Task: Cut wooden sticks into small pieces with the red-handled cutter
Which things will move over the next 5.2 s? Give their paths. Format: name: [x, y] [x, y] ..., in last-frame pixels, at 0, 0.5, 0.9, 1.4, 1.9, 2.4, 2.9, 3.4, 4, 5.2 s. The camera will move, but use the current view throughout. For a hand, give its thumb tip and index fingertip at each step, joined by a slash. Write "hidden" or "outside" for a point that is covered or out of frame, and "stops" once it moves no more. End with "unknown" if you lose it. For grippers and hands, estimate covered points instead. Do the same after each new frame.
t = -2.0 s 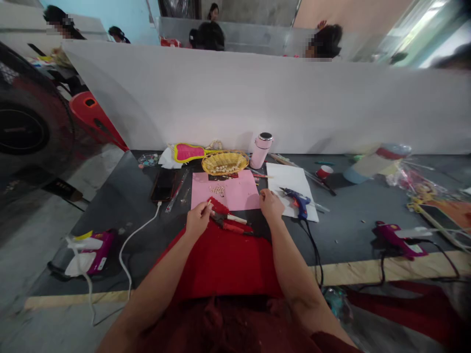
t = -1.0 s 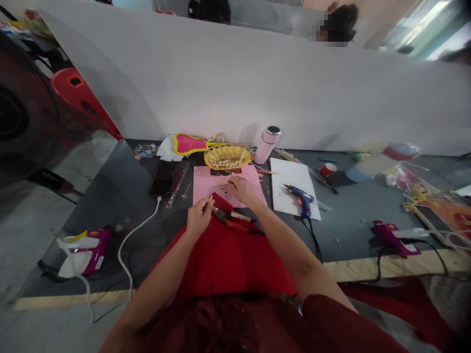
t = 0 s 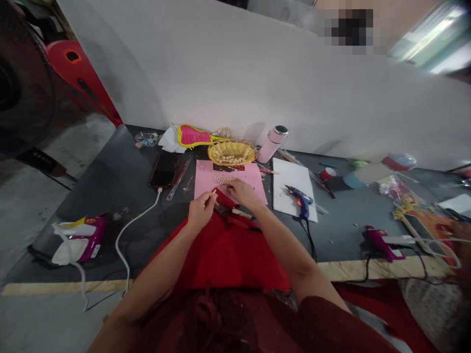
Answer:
thin wooden stick: [214, 193] [223, 199] [234, 209] [233, 211] stops
left hand: [216, 196]/[217, 203] [221, 202]/[224, 199] [231, 212]/[234, 209] [232, 213]/[234, 213] stops
right hand: [229, 187]/[227, 187] [239, 206]/[235, 207] [240, 210]/[238, 206] [238, 212]/[236, 208] [237, 213]/[234, 213] stops

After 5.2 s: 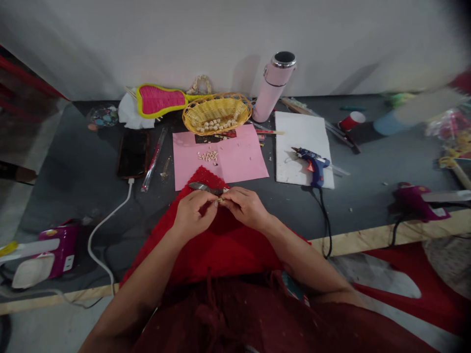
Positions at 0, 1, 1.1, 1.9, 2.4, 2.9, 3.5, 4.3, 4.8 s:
red-handled cutter: [202, 187] [202, 187] [202, 187] [202, 187] [219, 198] [221, 199] [246, 168] [227, 189] [224, 191]
thin wooden stick: [219, 199] [215, 193] [212, 190] [208, 191] [206, 188] [208, 187] [202, 186] [194, 170] [195, 176]
left hand: [215, 203]/[218, 202] [212, 197]/[215, 197] [209, 194]/[212, 193] [208, 193]/[211, 193] [206, 190]/[209, 191] [207, 190]/[208, 189] [204, 190]/[205, 188] [190, 173]/[192, 173] [195, 180]/[197, 183]
right hand: [222, 202]/[218, 202] [222, 198]/[218, 198] [222, 190]/[219, 192] [225, 193]/[222, 191] [223, 209]/[224, 199] [222, 208]/[225, 199] [242, 183]/[239, 177] [237, 197]/[228, 191] [235, 201]/[226, 197]

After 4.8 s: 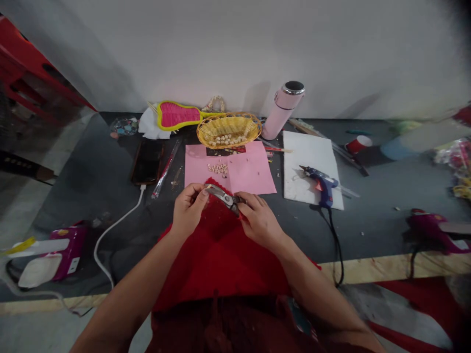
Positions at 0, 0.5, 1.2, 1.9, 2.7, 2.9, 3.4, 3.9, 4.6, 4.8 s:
red-handled cutter: [233, 204] [232, 204] [232, 207] [232, 207] [232, 208] [231, 206] [230, 204] [230, 194] [222, 162] [220, 160]
thin wooden stick: [206, 187] [205, 189] [207, 191] [207, 192] [205, 192] [206, 191] [204, 192] [205, 173] [171, 121] [171, 121]
left hand: [207, 191]/[207, 193] [208, 191]/[208, 194] [210, 193]/[209, 195] [211, 194]/[208, 199] [209, 194]/[207, 196] [209, 194]/[207, 195] [210, 193]/[210, 195] [209, 173]/[211, 180] [170, 126]/[173, 135] [167, 128]/[172, 135]
right hand: [243, 215]/[235, 210] [242, 216]/[234, 206] [241, 216]/[232, 199] [243, 216]/[233, 196] [241, 216]/[232, 195] [240, 216]/[231, 195] [242, 215]/[233, 195] [236, 207]/[231, 186] [236, 179]/[214, 140] [236, 179]/[212, 141]

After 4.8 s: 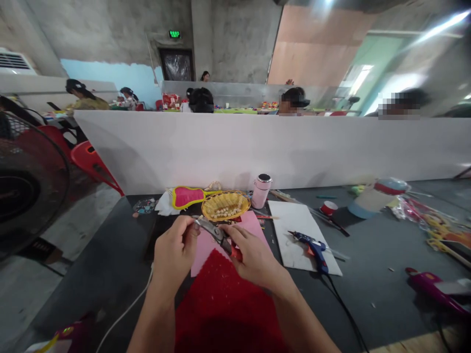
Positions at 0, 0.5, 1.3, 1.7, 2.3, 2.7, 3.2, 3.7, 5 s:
left hand: [195, 226]/[197, 228] [195, 224]/[197, 232] [196, 224]/[197, 228] [196, 226]/[199, 232] [198, 224]/[200, 233] [200, 224]/[201, 239] [201, 222]/[203, 223] [199, 224]/[203, 232] [205, 223]/[209, 231]
right hand: [236, 254]/[218, 226] [238, 252]/[219, 225] [235, 246]/[215, 223] [235, 248]/[214, 222] [236, 248]/[215, 223] [235, 249]/[215, 227] [237, 243]/[218, 221] [236, 246]/[217, 221] [240, 241]/[221, 221]

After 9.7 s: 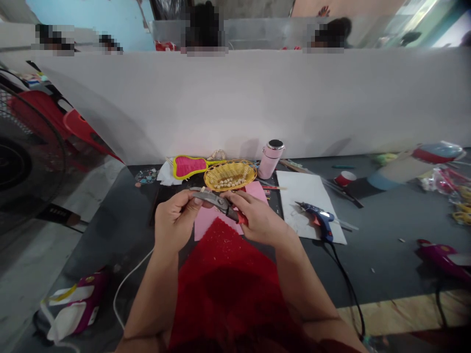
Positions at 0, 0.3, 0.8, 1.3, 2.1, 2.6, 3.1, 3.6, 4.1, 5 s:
red-handled cutter: [230, 209] [230, 208] [230, 209] [230, 210] [244, 235] [249, 238] [240, 250] stops
thin wooden stick: [197, 194] [197, 194] [198, 194] [197, 195] [220, 208] [213, 222] [210, 225] [211, 224] [212, 224] [225, 238]
left hand: [201, 196]/[210, 201] [201, 196]/[209, 198] [201, 198]/[208, 208] [201, 199]/[205, 210] [223, 211]/[224, 220] [213, 220]/[215, 224] [210, 224]/[212, 225] [214, 226]/[216, 229] [215, 227]/[216, 229] [228, 239]/[232, 240]
right hand: [241, 216]/[221, 197] [242, 215]/[218, 193] [241, 216]/[220, 197] [238, 217]/[217, 194] [237, 249]/[230, 235] [246, 246]/[244, 224] [245, 234]/[238, 225] [232, 208]/[231, 207] [232, 212]/[231, 213] [231, 239]/[227, 238]

